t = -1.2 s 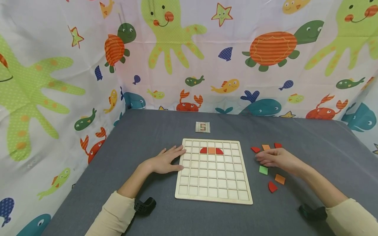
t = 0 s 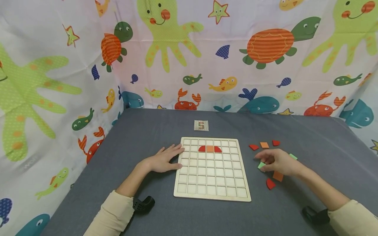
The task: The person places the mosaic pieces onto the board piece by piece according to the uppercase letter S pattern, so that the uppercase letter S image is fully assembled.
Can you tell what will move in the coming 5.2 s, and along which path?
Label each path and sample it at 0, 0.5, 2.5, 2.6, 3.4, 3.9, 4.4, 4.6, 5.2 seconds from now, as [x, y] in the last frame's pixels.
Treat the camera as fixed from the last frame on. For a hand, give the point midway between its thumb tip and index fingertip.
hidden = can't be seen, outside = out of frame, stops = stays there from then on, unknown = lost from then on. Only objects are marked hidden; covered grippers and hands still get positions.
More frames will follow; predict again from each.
light green square tile: [262, 166] [261, 162] [221, 155] [219, 155] [206, 155] [204, 155] [202, 155] stops
right hand: [258, 163] [259, 160] [222, 152] [220, 152] [208, 153] [206, 153] stops

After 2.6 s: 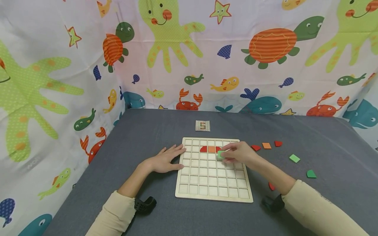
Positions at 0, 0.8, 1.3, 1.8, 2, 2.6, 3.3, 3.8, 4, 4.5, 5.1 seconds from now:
light green square tile: [220, 155] [208, 156] [206, 156] stops
right hand: [222, 152] [209, 153] [207, 153] [206, 153] [205, 153] [205, 154] [209, 154] [215, 151] [221, 147] [238, 139] [258, 135]

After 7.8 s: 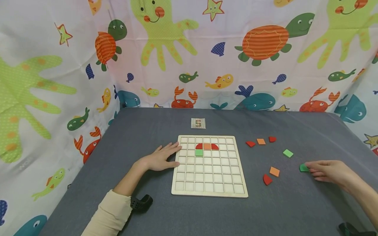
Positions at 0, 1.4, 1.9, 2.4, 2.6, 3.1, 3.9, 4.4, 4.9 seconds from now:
dark green quarter-circle tile: [304, 168] [300, 170] [300, 169] [296, 163] [292, 160] [275, 157] [255, 157] [239, 155] [224, 156]

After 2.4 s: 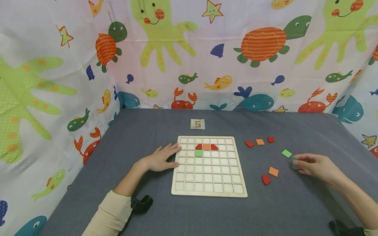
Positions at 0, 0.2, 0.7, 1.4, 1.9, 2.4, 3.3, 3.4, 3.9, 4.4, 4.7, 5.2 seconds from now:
dark green quarter-circle tile: [295, 163] [291, 160] [274, 156] [254, 157] [239, 155] [224, 156] [206, 159] [205, 159] [200, 159] stops
right hand: [292, 161] [288, 157] [271, 153] [251, 152] [237, 152] [222, 153] [206, 158] [205, 158] [201, 158] stops

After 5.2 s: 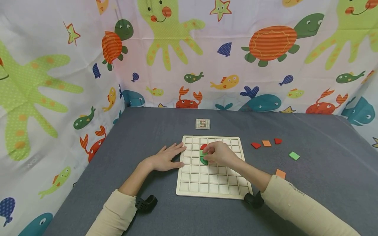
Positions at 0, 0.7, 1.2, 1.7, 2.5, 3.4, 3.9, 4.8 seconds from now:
right hand: [205, 157] [202, 154] [204, 153] [205, 153] [206, 153] [232, 147] [249, 141] [276, 142]

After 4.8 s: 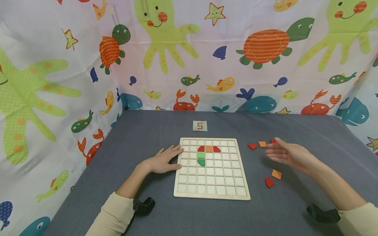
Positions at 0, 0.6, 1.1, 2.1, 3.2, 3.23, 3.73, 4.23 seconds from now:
orange square tile: [276, 174] [276, 174] [276, 174] [276, 168] [246, 161] [245, 161] [229, 162] [216, 162]
right hand: [271, 142] [274, 159] [272, 170] [274, 165] [247, 157] [246, 157] [229, 158] [217, 159]

